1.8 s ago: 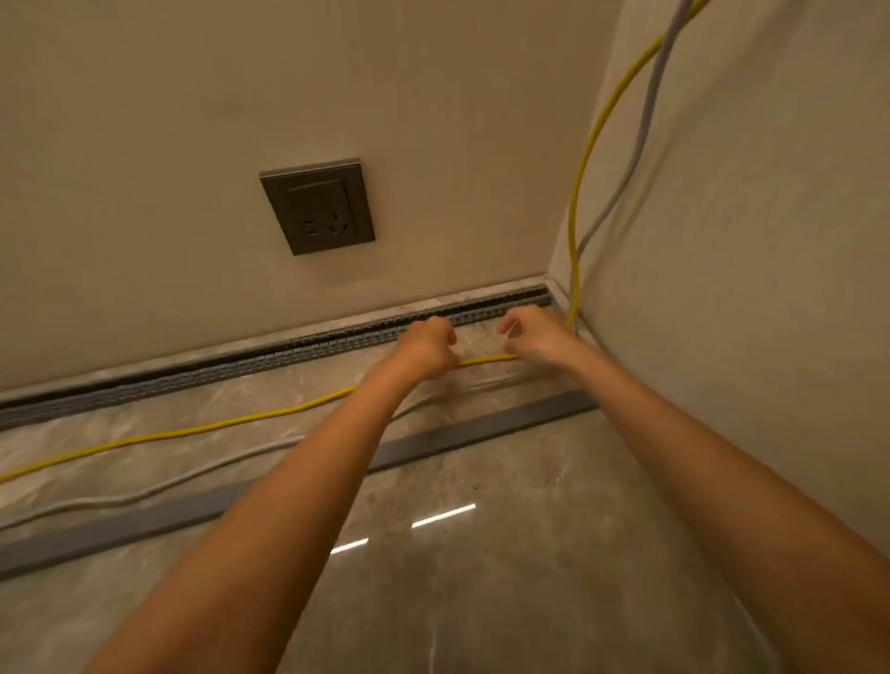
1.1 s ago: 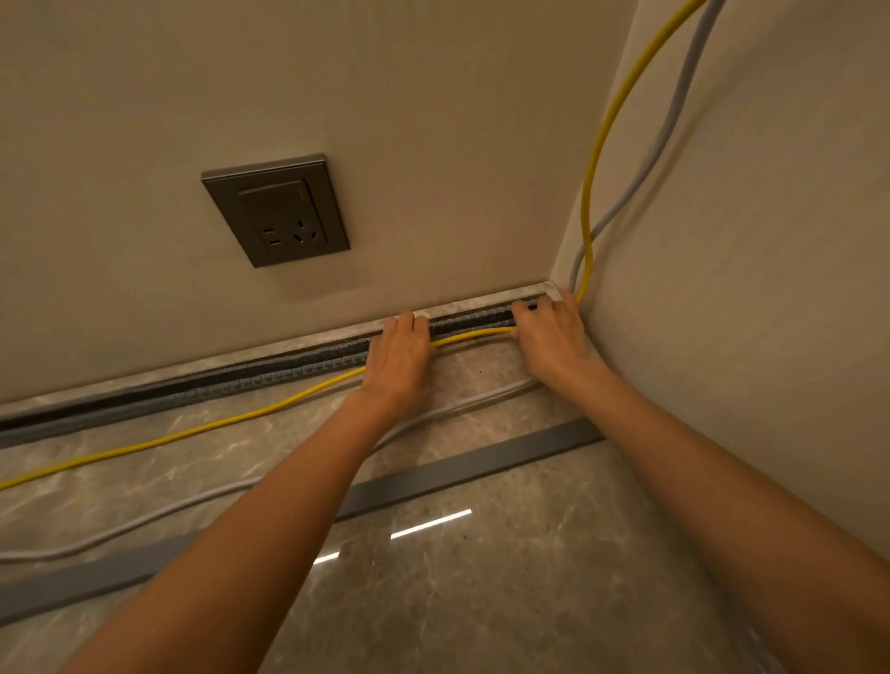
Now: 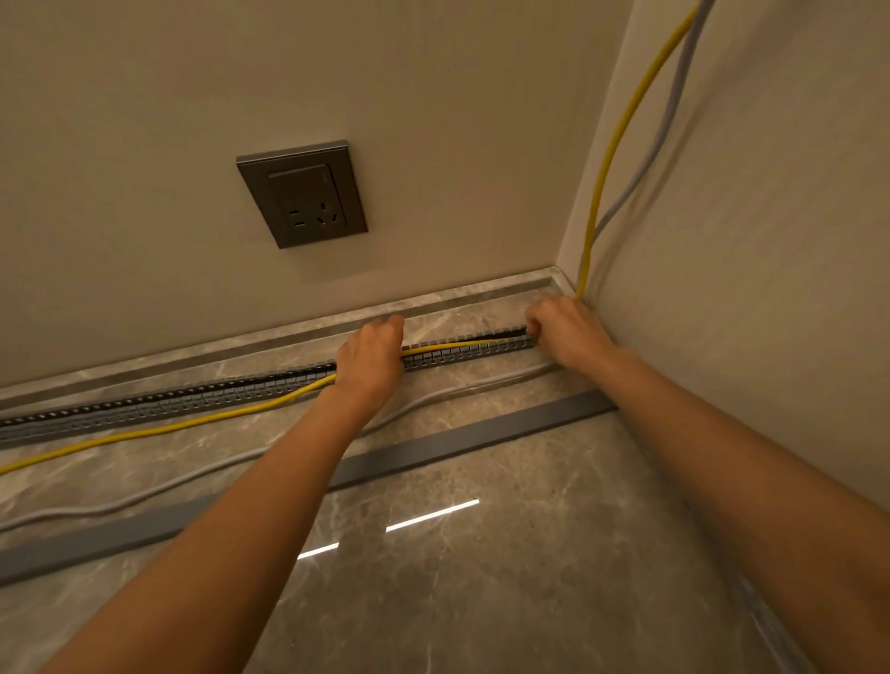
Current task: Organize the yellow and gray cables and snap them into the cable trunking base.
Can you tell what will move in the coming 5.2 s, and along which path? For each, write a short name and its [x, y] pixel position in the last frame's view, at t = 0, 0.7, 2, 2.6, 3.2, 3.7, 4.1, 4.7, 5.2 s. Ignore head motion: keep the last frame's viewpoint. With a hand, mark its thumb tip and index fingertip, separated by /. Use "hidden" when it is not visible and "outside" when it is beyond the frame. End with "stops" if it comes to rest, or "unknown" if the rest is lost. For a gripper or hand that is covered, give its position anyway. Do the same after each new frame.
yellow cable: [313, 386] [317, 370] [319, 373] [351, 370] [323, 380] [290, 394] [316, 386] [336, 362] [203, 405]
gray cable: [243, 457] [243, 457] [301, 392] [302, 379] [291, 372] [262, 382] [327, 370] [185, 387] [338, 369]
slotted gray trunking base: [264, 388] [245, 390] [245, 391] [232, 397] [227, 403] [183, 408] [128, 419] [136, 411] [137, 413]
left hand: [384, 344]/[391, 341] [404, 359]/[401, 354] [421, 349]/[428, 337] [420, 356]/[429, 350] [415, 370]/[426, 353] [366, 363]/[383, 331] [281, 394]/[282, 368] [245, 402]/[259, 385] [272, 397]/[277, 385]
right hand: [549, 323]/[535, 332] [527, 358]/[527, 350] [543, 321]/[540, 331] [546, 334]/[537, 333] [539, 340]/[530, 336] [478, 350]/[461, 344] [370, 375]/[360, 355] [368, 363]/[366, 361] [366, 366]/[372, 358]

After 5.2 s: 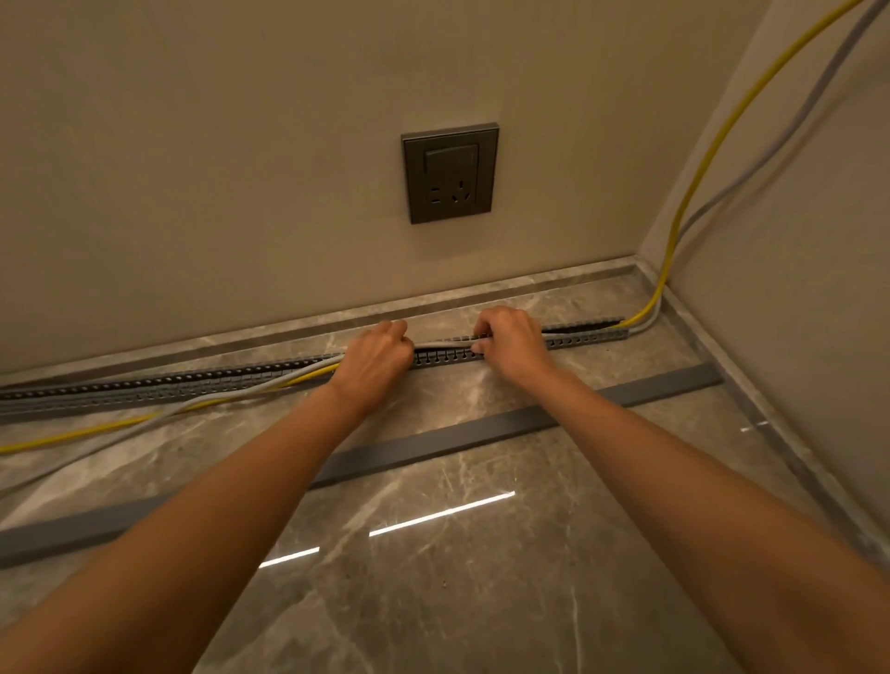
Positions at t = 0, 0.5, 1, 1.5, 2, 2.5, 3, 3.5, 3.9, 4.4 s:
yellow cable: [320, 372] [335, 367] [340, 368] [331, 365] [365, 362] [380, 360] [371, 361] [324, 371] [354, 362] [364, 363]
gray cable: [442, 343] [327, 362] [337, 363] [331, 360] [363, 355] [382, 352] [377, 353] [312, 368] [355, 354] [357, 357]
slotted gray trunking base: [264, 377] [271, 374] [281, 375] [292, 375] [326, 372] [371, 369] [366, 371] [267, 378] [222, 383] [231, 383]
left hand: [390, 365]/[394, 354] [418, 339]/[421, 330] [427, 383]/[432, 361] [458, 338]/[454, 334] [499, 333]/[498, 329] [540, 333]/[538, 325] [522, 342]/[529, 328] [411, 342]/[407, 320] [327, 365]/[326, 351] [319, 359]/[325, 355]
right hand: [474, 340]/[478, 333] [487, 341]/[482, 340] [494, 347]/[482, 336] [530, 367]/[513, 349] [563, 338]/[551, 333] [643, 325]/[634, 326] [641, 320]/[630, 306] [507, 332]/[491, 314] [385, 357]/[377, 347] [398, 357]/[388, 358]

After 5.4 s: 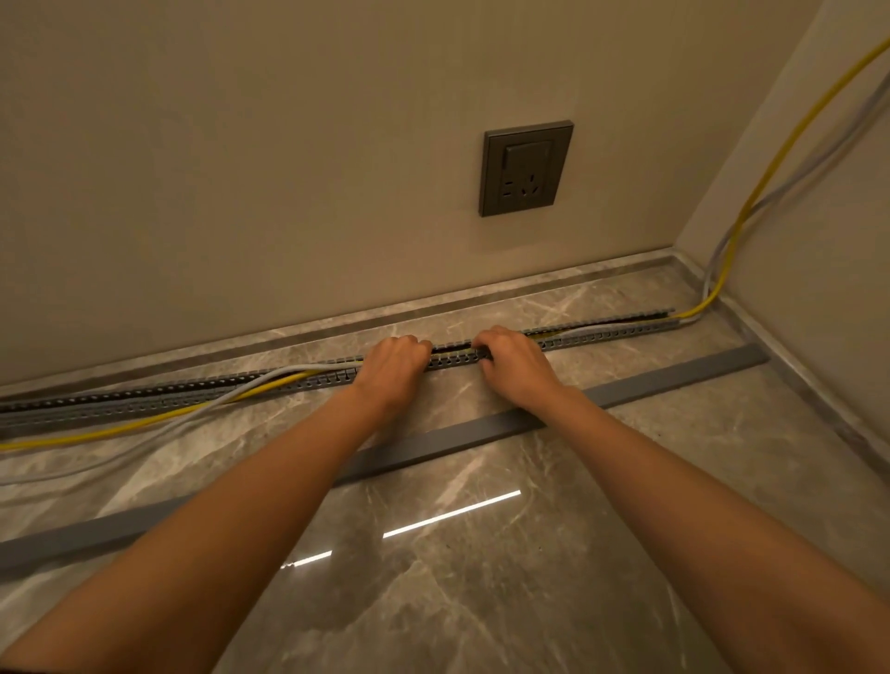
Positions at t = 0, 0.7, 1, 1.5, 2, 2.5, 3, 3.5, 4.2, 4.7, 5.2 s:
yellow cable: [285, 381] [281, 381] [288, 382] [273, 386] [324, 369] [330, 370] [207, 407] [206, 408] [407, 375] [357, 382] [353, 384]
gray cable: [299, 367] [301, 368] [308, 368] [292, 372] [342, 365] [311, 374] [339, 376] [347, 378] [249, 402] [208, 411] [221, 407]
slotted gray trunking base: [334, 375] [360, 370] [367, 368] [330, 376] [327, 376] [311, 384] [332, 385] [339, 386] [343, 386] [358, 387] [340, 388]
left hand: [416, 351]/[420, 345] [486, 349]/[489, 339] [486, 360]/[489, 341] [402, 352]/[404, 344] [293, 372]/[310, 360] [280, 375]/[277, 377] [299, 401]/[293, 391] [302, 408]/[303, 396] [360, 377]/[368, 366] [312, 380]/[315, 379] [169, 421]/[186, 408]
right hand: [486, 354]/[474, 341] [576, 348]/[571, 333] [567, 346]/[567, 329] [522, 352]/[528, 341] [378, 360]/[373, 347] [364, 367]/[355, 364] [389, 376]/[380, 363] [384, 382]/[374, 364] [438, 363]/[435, 357] [394, 362]/[395, 360] [257, 402]/[252, 390]

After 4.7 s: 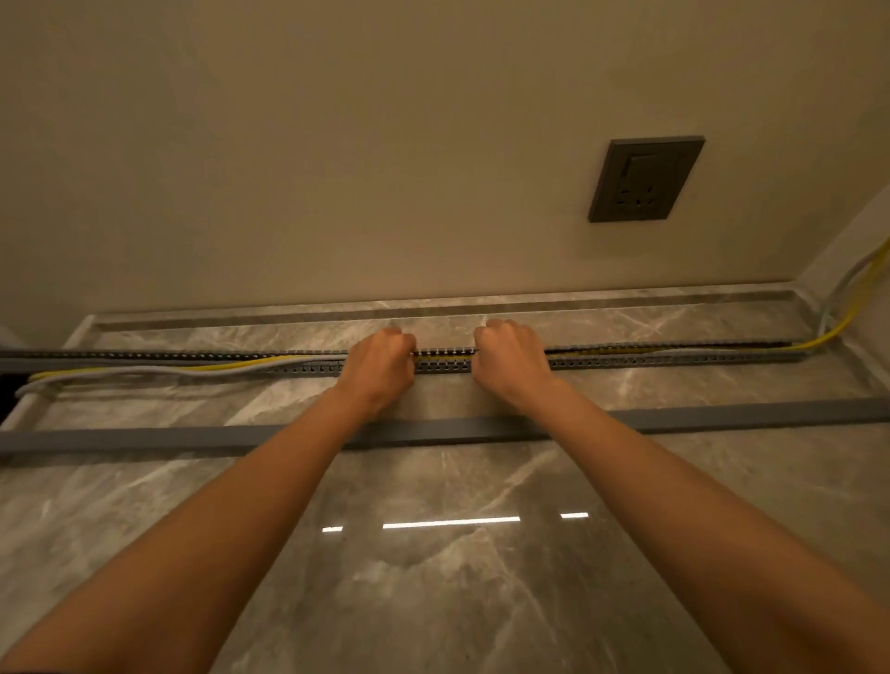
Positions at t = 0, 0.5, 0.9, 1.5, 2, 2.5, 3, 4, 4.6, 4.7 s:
yellow cable: [445, 359] [443, 359] [430, 357] [433, 357] [421, 357] [371, 358] [366, 355] [257, 362] [230, 362] [226, 362]
gray cable: [320, 357] [328, 358] [324, 356] [226, 356] [270, 360] [207, 354] [210, 360] [115, 345] [184, 359] [181, 359]
slotted gray trunking base: [445, 363] [430, 361] [406, 360] [420, 361] [415, 361] [370, 362] [361, 362] [308, 366] [229, 364] [223, 365]
left hand: [407, 349]/[408, 350] [286, 362]/[299, 353] [266, 384]/[266, 373] [296, 355]/[311, 351] [231, 362]/[241, 354] [152, 374]/[182, 350] [163, 390]/[166, 365] [55, 341]/[86, 318] [33, 420]/[57, 398] [47, 414]/[61, 404]
right hand: [483, 345]/[483, 345] [358, 359]/[354, 349] [351, 353]/[353, 345] [358, 360]/[358, 356] [297, 357]/[298, 343] [226, 354]/[231, 346] [234, 358]/[240, 353] [163, 356]/[167, 332] [57, 371]/[73, 359] [58, 371]/[75, 360]

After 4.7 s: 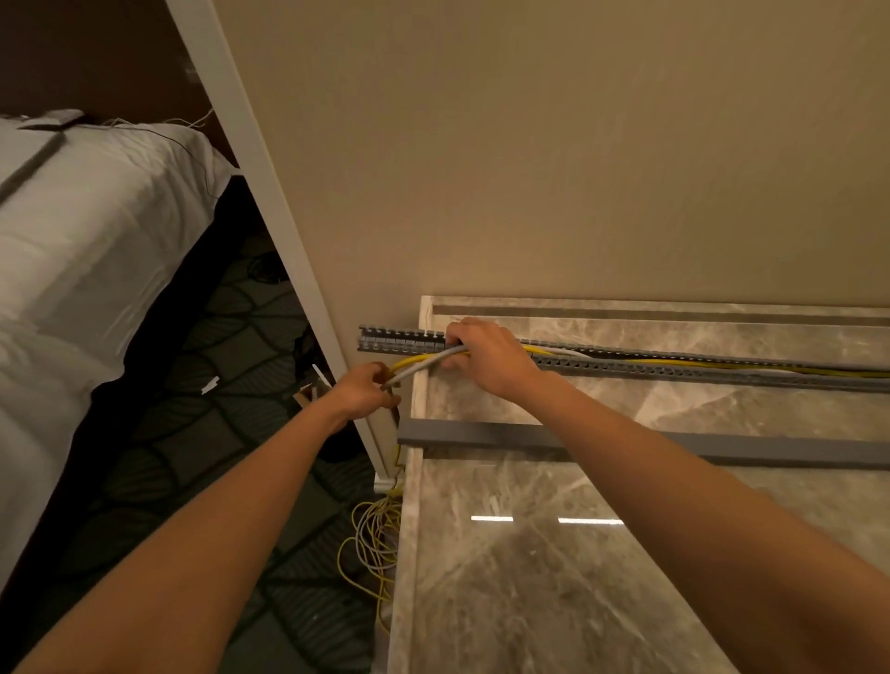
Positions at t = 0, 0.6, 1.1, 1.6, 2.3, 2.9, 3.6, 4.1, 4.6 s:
yellow cable: [640, 363] [667, 364] [659, 362] [667, 362] [678, 364] [714, 370] [691, 369] [686, 368] [696, 368]
gray cable: [563, 353] [571, 354] [575, 355] [573, 355] [572, 353] [617, 363] [508, 344] [484, 351] [495, 352]
slotted gray trunking base: [681, 368] [681, 369] [687, 370] [681, 368] [700, 369] [722, 373] [737, 377] stops
left hand: [400, 397]/[397, 387] [369, 329]/[367, 318] [370, 332]/[367, 330] [376, 335]/[376, 319] [412, 325]/[410, 321] [429, 330]/[433, 325] [510, 343]/[497, 332] [475, 348]/[463, 337] [448, 345]/[446, 332]
right hand: [445, 356]/[448, 345] [448, 343]/[452, 342] [459, 341]/[463, 339] [458, 340]/[461, 337] [463, 344]/[461, 334] [494, 345]/[488, 339] [525, 350]/[527, 348] [514, 345]/[520, 351] [544, 364]/[535, 338]

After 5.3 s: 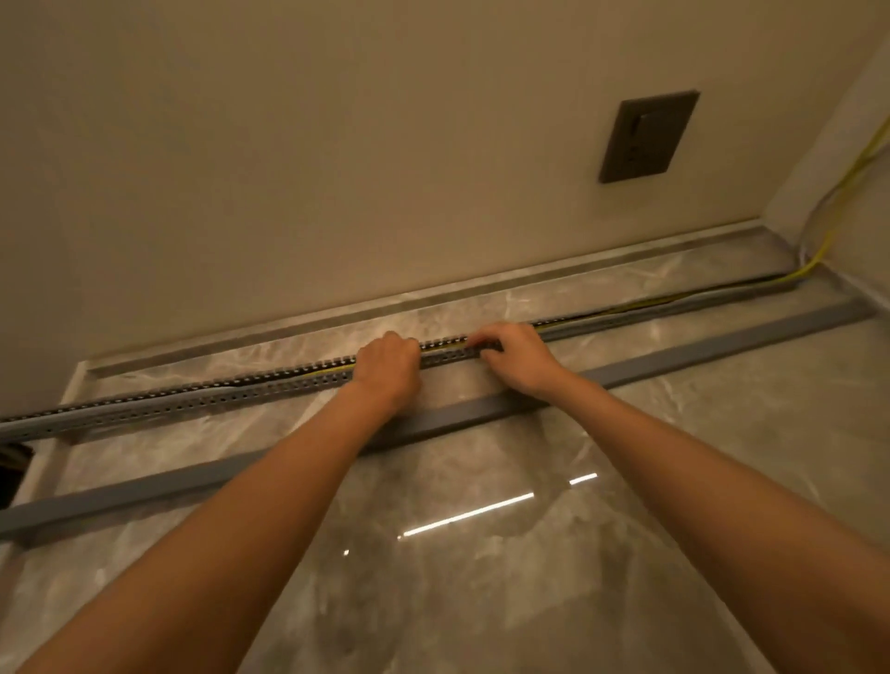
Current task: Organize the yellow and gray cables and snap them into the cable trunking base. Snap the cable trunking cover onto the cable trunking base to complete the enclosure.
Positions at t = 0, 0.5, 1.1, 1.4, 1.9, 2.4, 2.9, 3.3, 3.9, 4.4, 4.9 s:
slotted gray trunking base: [445, 353] [402, 368] [402, 368] [402, 368] [402, 368] [402, 368] [402, 368] [602, 311] [618, 306] [625, 311] [626, 312]
flat gray trunking cover: [445, 417] [445, 417] [475, 395] [540, 375] [576, 357] [573, 338] [553, 340] [566, 337] [577, 331] [582, 341] [582, 340]
left hand: [408, 359]/[407, 348] [611, 387]/[583, 351] [611, 376]/[600, 348] [708, 336]/[693, 320] [756, 305]/[742, 288] [727, 294]/[718, 289] [705, 296]/[692, 294] [737, 291]/[724, 270] [761, 279]/[743, 276] [762, 288]/[748, 276] [771, 289]/[749, 268]
right hand: [487, 349]/[471, 340] [639, 343]/[631, 348] [738, 333]/[728, 322] [753, 335]/[740, 320] [817, 289]/[801, 279] [822, 263]/[802, 262] [783, 292]/[762, 276] [784, 285]/[764, 276] [784, 284]/[770, 273] [787, 298]/[773, 276] [786, 297]/[770, 284]

